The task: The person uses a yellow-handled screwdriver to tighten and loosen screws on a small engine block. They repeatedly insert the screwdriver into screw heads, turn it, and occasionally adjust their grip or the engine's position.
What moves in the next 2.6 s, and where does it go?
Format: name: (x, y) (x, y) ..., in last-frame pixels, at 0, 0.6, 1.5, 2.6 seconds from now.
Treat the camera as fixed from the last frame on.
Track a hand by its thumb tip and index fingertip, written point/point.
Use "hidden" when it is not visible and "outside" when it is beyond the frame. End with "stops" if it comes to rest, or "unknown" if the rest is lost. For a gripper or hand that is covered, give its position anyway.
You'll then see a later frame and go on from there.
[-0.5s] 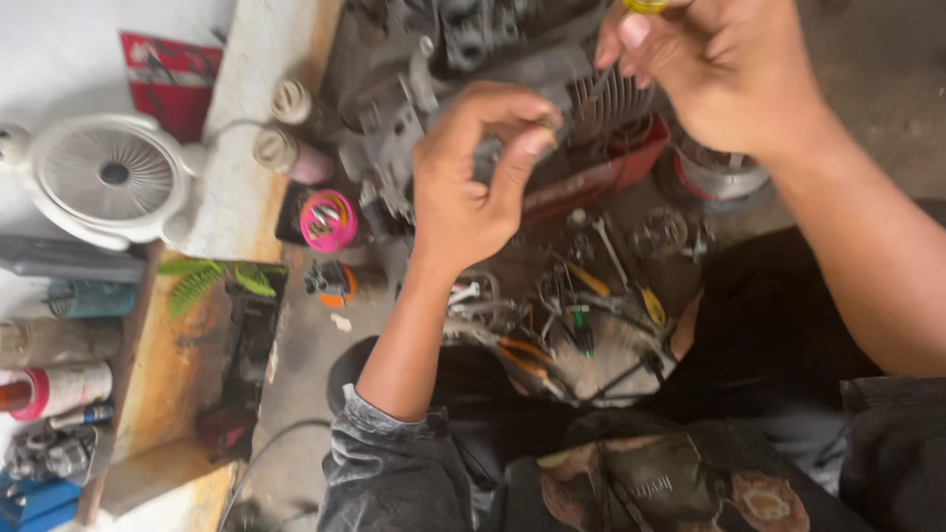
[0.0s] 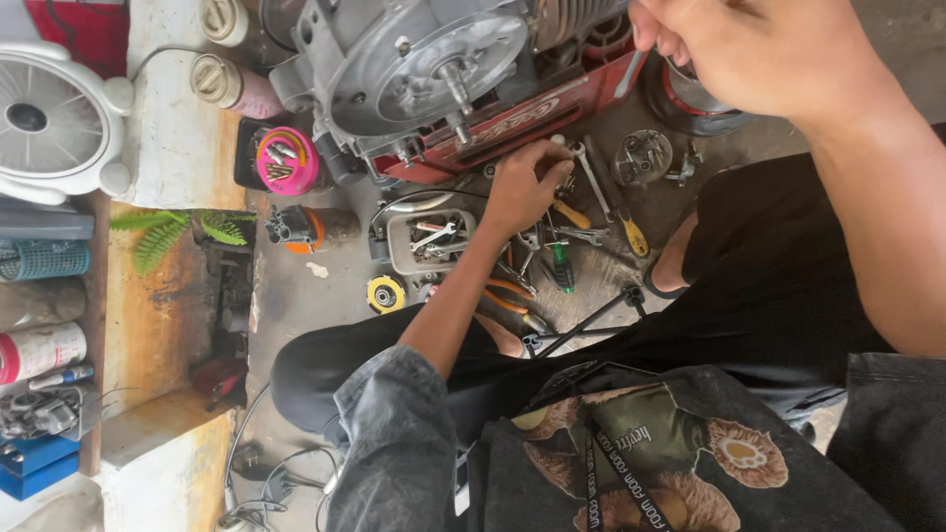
yellow-handled screwdriver: (634, 65) (667, 28) (642, 29) outside
left hand: (568, 162)/(570, 156) (564, 187)/(562, 184) (558, 194)/(554, 189) (478, 121)/(491, 105)
right hand: outside/(656, 47) outside/(685, 2) outside outside

